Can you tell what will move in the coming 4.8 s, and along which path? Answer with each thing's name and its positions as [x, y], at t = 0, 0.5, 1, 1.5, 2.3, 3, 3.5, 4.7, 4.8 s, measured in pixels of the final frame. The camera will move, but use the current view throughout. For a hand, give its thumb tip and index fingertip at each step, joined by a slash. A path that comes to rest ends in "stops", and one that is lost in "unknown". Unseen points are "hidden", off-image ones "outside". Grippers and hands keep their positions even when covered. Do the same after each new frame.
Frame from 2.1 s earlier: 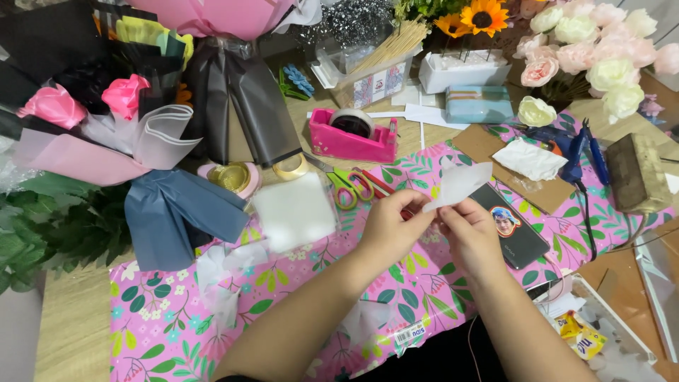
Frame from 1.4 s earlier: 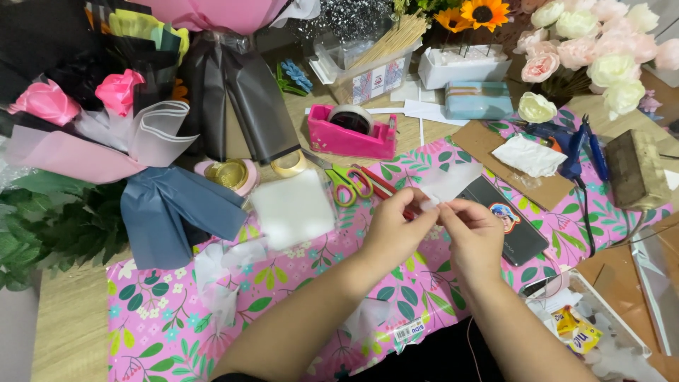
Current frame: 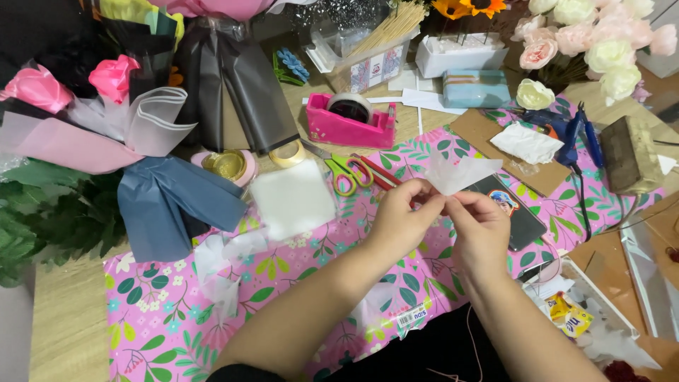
folded translucent white paper piece: [458, 174] [471, 185] [466, 183] [476, 189] [482, 203] [500, 220] [463, 200] [461, 200] [457, 203]
left hand: [445, 199]/[444, 200] [449, 204]/[450, 206] [447, 204]/[446, 206] [445, 205]/[446, 206] [455, 212]/[459, 201] [473, 232]/[474, 225] [462, 213]/[468, 214] [451, 212]/[444, 188] [446, 200]/[442, 187]
right hand: [446, 198]/[448, 193] [446, 207]/[455, 207] [454, 212]/[460, 204] [446, 205]/[454, 191] [460, 212]/[473, 206] [487, 223]/[493, 223] [473, 223]/[475, 221] [455, 206]/[457, 211] [450, 202]/[451, 208]

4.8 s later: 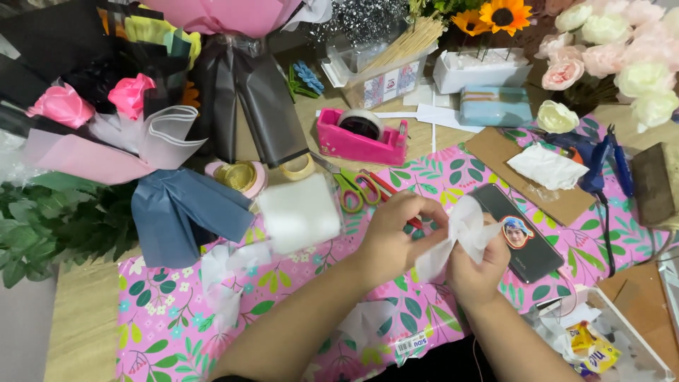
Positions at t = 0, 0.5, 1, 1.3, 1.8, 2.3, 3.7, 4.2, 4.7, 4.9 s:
folded translucent white paper piece: [464, 231] [463, 222] [458, 220] [456, 217] [447, 211] [445, 213] [431, 197] [356, 319] [229, 362] [192, 330]
left hand: [451, 229]/[447, 216] [442, 225]/[445, 221] [437, 215]/[438, 215] [448, 224]/[446, 216] [436, 220]/[435, 214] [437, 224]/[440, 212] [370, 171]/[377, 146] [322, 340]/[313, 323] [241, 364]/[237, 346] [187, 338]/[192, 319]
right hand: [457, 229]/[458, 235] [446, 223]/[455, 222] [445, 224]/[450, 229] [446, 225]/[449, 227] [443, 224]/[442, 228] [440, 224]/[441, 225] [424, 213]/[430, 211] [347, 293]/[354, 293] [292, 357]/[274, 333] [342, 290]/[339, 269]

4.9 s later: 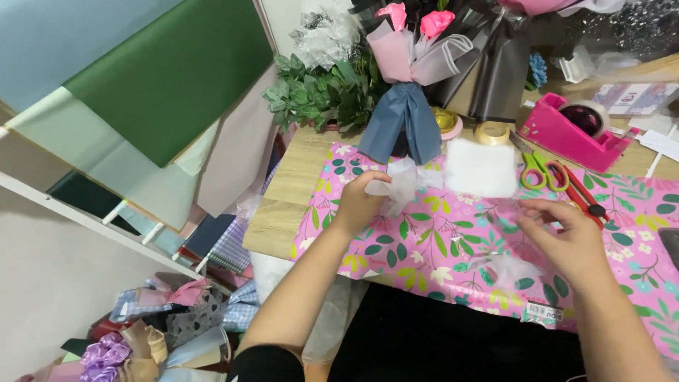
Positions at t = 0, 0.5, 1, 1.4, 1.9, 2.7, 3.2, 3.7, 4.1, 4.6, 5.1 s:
folded translucent white paper piece: [507, 271] [507, 271] [507, 271] [510, 259] [522, 252] [519, 242] [523, 234] [549, 194] [529, 174] [425, 184] hidden
left hand: [382, 194]/[390, 184] [387, 185]/[392, 179] [353, 166]/[361, 159] [388, 181]/[391, 157] [381, 179]/[381, 156] [392, 192]/[391, 183] [388, 179]/[388, 183] [547, 197]/[532, 180] [509, 182]/[520, 170] [404, 176]/[426, 162] [494, 198]/[493, 185]
right hand: [519, 220]/[523, 204] [540, 226]/[539, 219] [527, 253]/[516, 231] [512, 262]/[509, 245] [526, 245]/[521, 234] [528, 243]/[530, 230] [536, 235]/[539, 225] [560, 192]/[569, 180] [577, 163]/[547, 151] [565, 165]/[557, 158] [520, 195]/[512, 182]

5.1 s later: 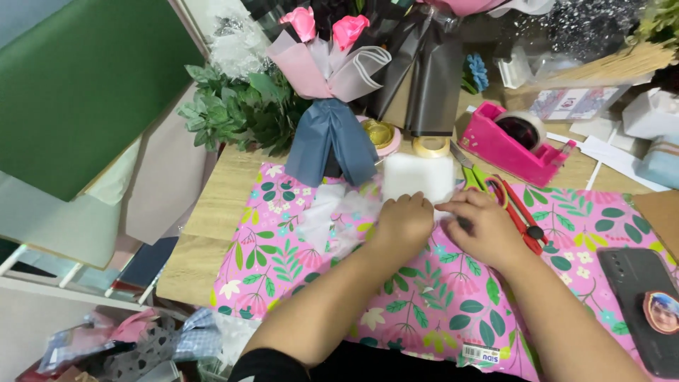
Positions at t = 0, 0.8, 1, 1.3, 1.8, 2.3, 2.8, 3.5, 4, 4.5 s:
translucent white paper square: hidden [447, 209] [450, 205] [450, 202] [460, 202] [460, 206] [452, 202] [449, 199] [447, 188] [448, 186]
left hand: [424, 221]/[423, 207] [414, 190]/[427, 193] [437, 192]/[438, 188] [437, 195]/[424, 204] [424, 198]/[430, 203] [411, 200]/[440, 192] [433, 195]/[436, 190] [415, 183]/[421, 185] [406, 176]/[417, 178] [405, 178]/[418, 181]
right hand: [446, 222]/[438, 207] [469, 203]/[462, 193] [472, 204]/[470, 196] [475, 202]/[476, 193] [515, 196]/[484, 177] [481, 202]/[479, 194] [470, 219]/[464, 212] [480, 208]/[477, 212] [492, 197]/[490, 200] [497, 191]/[494, 190]

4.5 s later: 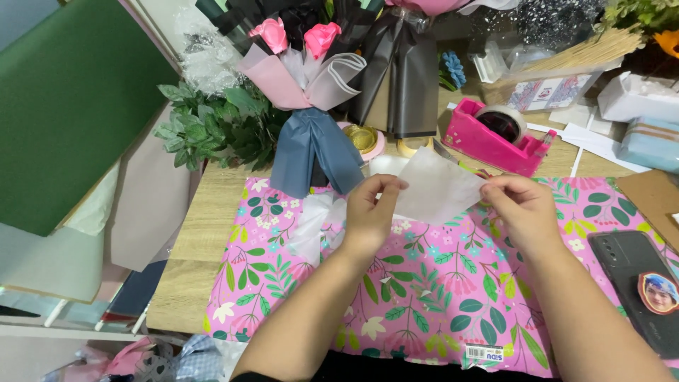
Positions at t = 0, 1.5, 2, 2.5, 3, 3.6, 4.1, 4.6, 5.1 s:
translucent white paper square: [436, 187] [428, 197] [440, 207] [440, 216] [434, 226] [448, 220] [446, 231] [455, 209] [452, 196]
left hand: [393, 184]/[406, 185] [392, 185]/[401, 189] [435, 204]/[434, 191] [433, 215]/[436, 199] [432, 204]/[439, 206] [443, 217]/[443, 210] [441, 211]/[449, 210] [437, 213]/[437, 214] [434, 206]/[428, 200]
right hand: [486, 187]/[483, 187] [467, 214]/[457, 217] [465, 206]/[464, 205] [462, 204]/[462, 206] [455, 215]/[457, 216] [464, 204]/[467, 207] [461, 205]/[469, 207] [498, 192]/[489, 176] [463, 205]/[460, 187]

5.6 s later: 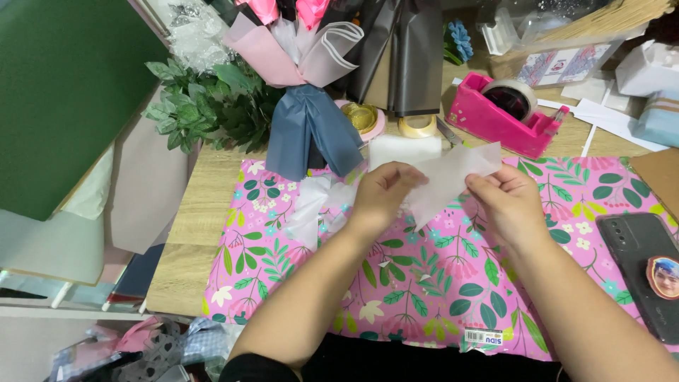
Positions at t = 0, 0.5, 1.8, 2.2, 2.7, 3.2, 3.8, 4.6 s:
translucent white paper square: [448, 178] [461, 171] [450, 167] [455, 170] [452, 170] [447, 175] [441, 173] [420, 186]
left hand: [419, 166]/[424, 170] [460, 205]/[454, 189] [424, 194]/[431, 187] [425, 198]/[434, 202] [424, 194]/[434, 199] [462, 216]/[450, 189] [434, 185]/[438, 183] [432, 191]/[429, 182]
right hand: [474, 183]/[476, 172] [467, 171]/[470, 163] [469, 179]/[475, 173] [478, 179]/[482, 170] [464, 190]/[471, 175] [464, 187]/[469, 175] [463, 187]/[465, 184] [449, 190]/[452, 181]

